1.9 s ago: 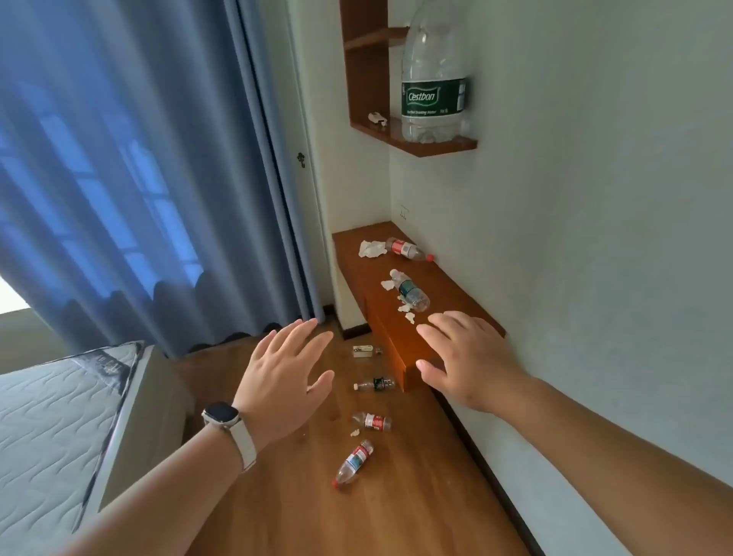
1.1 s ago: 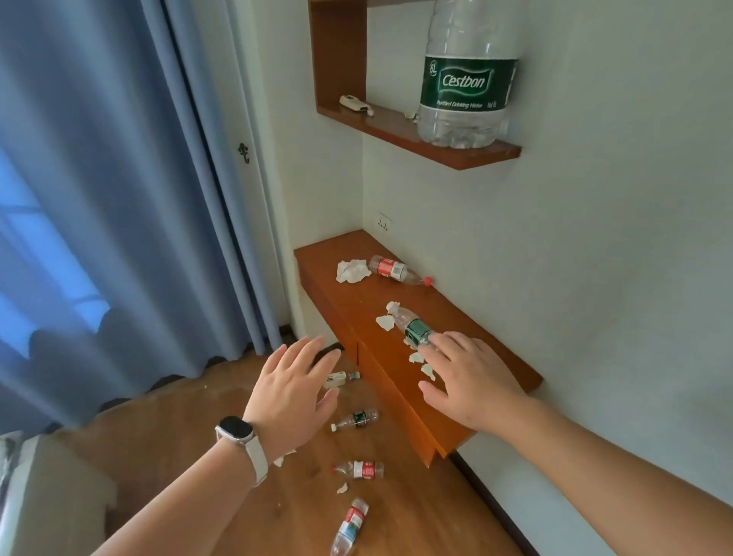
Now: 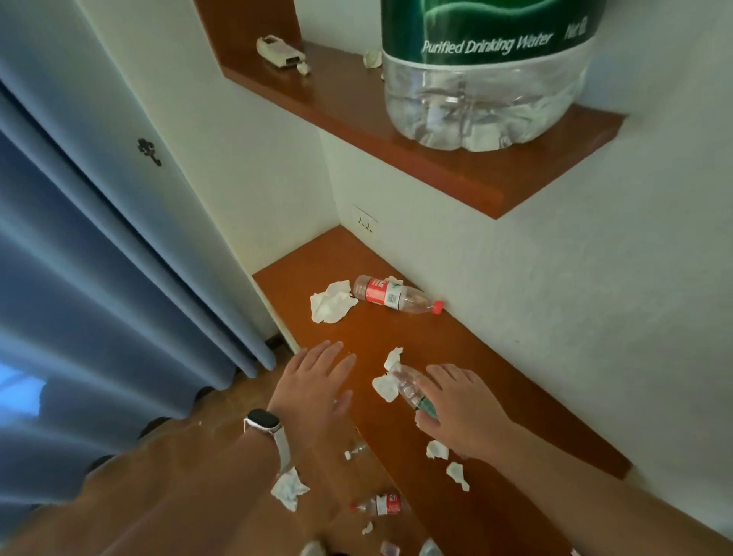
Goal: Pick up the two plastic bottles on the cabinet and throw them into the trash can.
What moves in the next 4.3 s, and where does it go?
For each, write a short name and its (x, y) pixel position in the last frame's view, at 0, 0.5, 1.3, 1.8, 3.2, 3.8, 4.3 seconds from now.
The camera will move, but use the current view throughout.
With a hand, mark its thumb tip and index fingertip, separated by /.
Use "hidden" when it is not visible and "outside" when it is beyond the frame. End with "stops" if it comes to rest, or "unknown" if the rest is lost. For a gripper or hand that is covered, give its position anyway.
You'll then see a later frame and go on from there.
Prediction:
clear plastic bottle with red cap and red label: (395, 296) (395, 296) (400, 298) (426, 325) hidden hidden hidden
clear plastic bottle with white cap and green label: (418, 393) (418, 393) (428, 387) (455, 404) hidden hidden hidden
left hand: (348, 407)/(349, 366) (365, 335)/(369, 312) (380, 307)/(391, 285) (404, 339)/(415, 316) unknown
right hand: (411, 410)/(408, 370) (413, 402)/(431, 379) (411, 392)/(441, 376) (424, 404)/(464, 403) unknown

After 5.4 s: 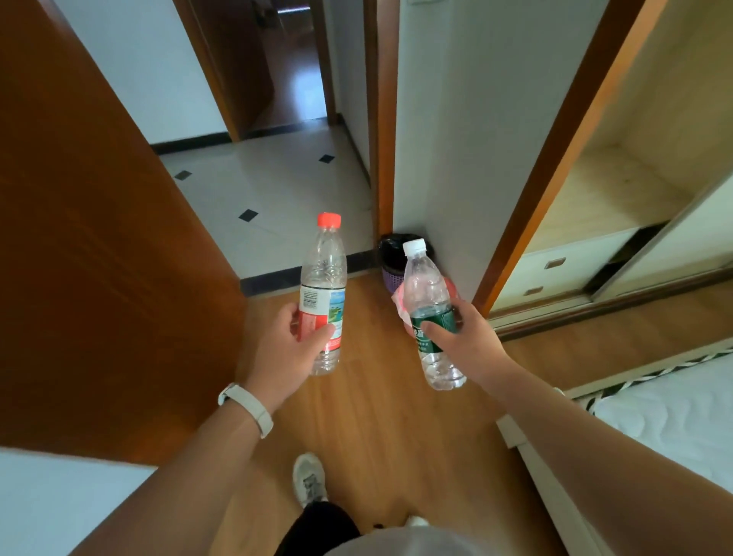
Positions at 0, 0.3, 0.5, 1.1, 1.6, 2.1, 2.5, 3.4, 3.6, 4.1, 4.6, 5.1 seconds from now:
clear plastic bottle with red cap and red label: (323, 295) (291, 248) (268, 218) (293, 179) (356, 128) (387, 122) (387, 142) (403, 232) (406, 236) (404, 235) (404, 235) hidden
clear plastic bottle with white cap and green label: (432, 316) (390, 264) (356, 239) (350, 204) (403, 158) (424, 162) (410, 168) (412, 241) (415, 244) (410, 242) (410, 242) hidden
left hand: (334, 325)/(315, 303) (298, 273)/(287, 254) (271, 241)/(265, 224) (296, 200)/(292, 188) (357, 143)/(353, 139) (381, 138)/(382, 132) (378, 158)/(381, 153) (396, 244)/(397, 238) (399, 249)/(400, 242) (393, 248)/(399, 243) (397, 215)/(406, 211) (398, 158)/(409, 155)
right hand: (421, 321)/(440, 296) (378, 268)/(402, 253) (343, 242)/(368, 230) (340, 208)/(361, 200) (394, 163)/(411, 159) (413, 163)/(432, 169) (399, 171)/(418, 178) (404, 243)/(417, 248) (407, 247)/(419, 252) (402, 255)/(414, 257) (411, 219)/(421, 220) (407, 162)/(422, 166)

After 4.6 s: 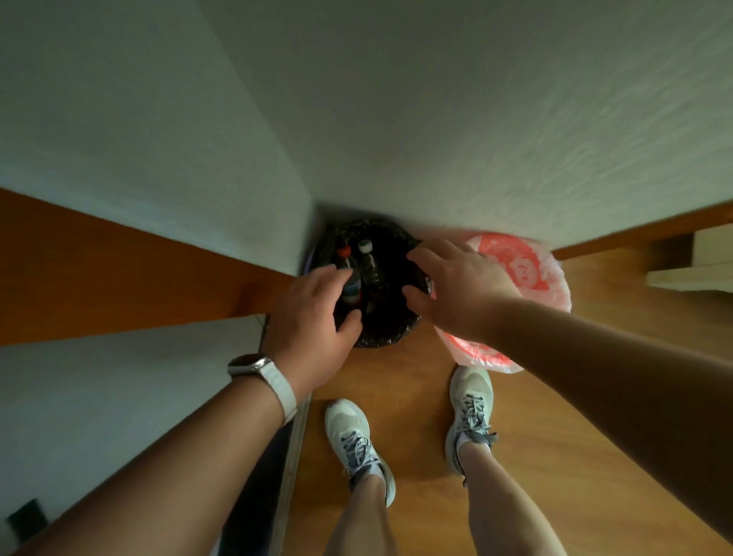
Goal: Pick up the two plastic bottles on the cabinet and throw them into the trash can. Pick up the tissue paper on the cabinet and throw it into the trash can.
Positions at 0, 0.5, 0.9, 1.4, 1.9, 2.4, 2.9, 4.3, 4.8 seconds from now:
left hand: (356, 311)/(347, 270) (420, 474)/(396, 273) unknown
right hand: (402, 285)/(406, 247) (669, 471)/(640, 246) unknown

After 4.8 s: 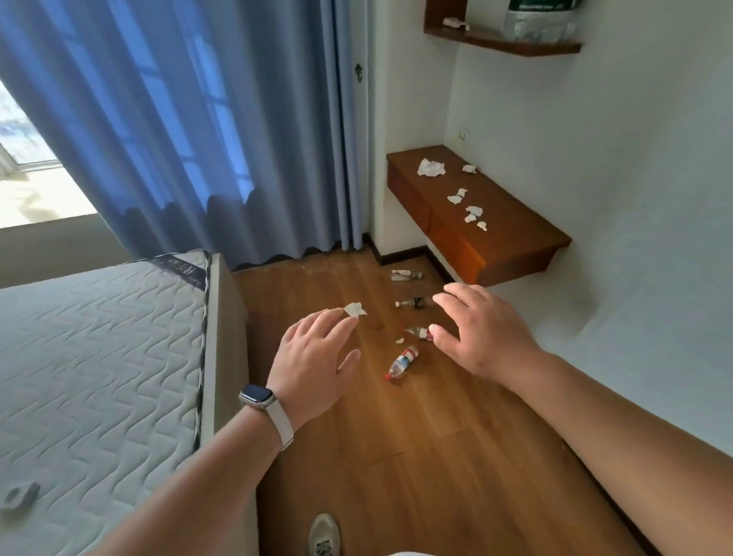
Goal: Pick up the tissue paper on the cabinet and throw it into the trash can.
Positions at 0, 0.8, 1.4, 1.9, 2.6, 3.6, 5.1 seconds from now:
small crumpled white tissue scrap: (470, 218) (470, 218) (470, 218) (470, 218) (470, 218) (471, 222) (488, 193)
left hand: (357, 351)/(353, 320) (338, 233)/(344, 219) (416, 184)/(421, 175) (449, 184)/(456, 179) (464, 191)/(474, 190) (470, 219)/(473, 221) (489, 191)/(493, 194)
right hand: (433, 325)/(437, 298) (398, 234)/(408, 224) (451, 187)/(457, 183) (479, 194)/(485, 195) (473, 207)/(481, 210) (484, 220)/(483, 223) (483, 217)/(479, 221)

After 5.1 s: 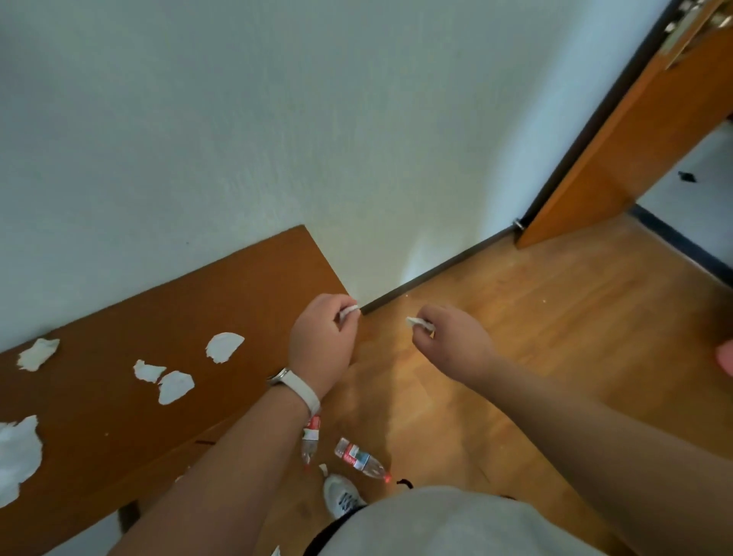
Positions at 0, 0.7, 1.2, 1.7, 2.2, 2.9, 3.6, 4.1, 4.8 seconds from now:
small crumpled white tissue scrap: (348, 311) outside outside outside outside outside outside outside outside
small narrow white tissue scrap: (420, 323) outside outside outside outside outside outside outside outside
left hand: (355, 308)/(357, 303) outside outside outside outside outside outside outside outside
right hand: (416, 326)/(422, 334) outside outside outside outside outside outside outside outside

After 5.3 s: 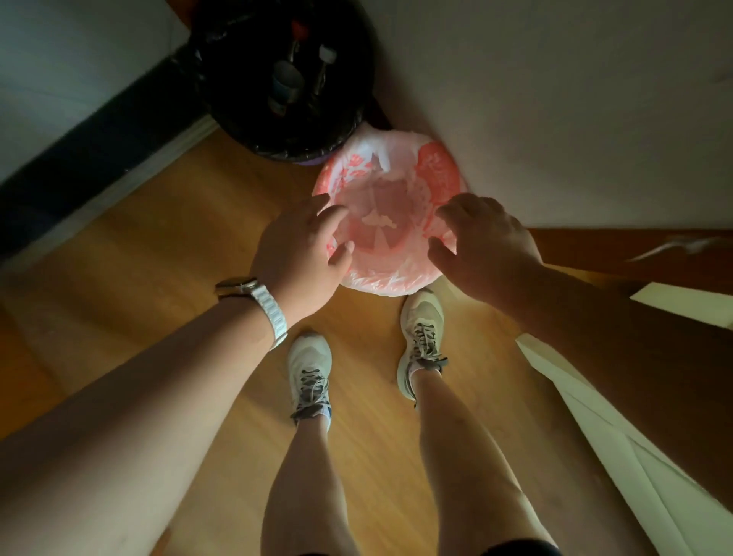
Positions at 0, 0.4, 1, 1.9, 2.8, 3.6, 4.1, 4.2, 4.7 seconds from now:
left hand: (347, 241)/(344, 215) (248, 322)/(257, 211) unknown
right hand: (433, 239)/(442, 216) (506, 371)/(532, 269) unknown

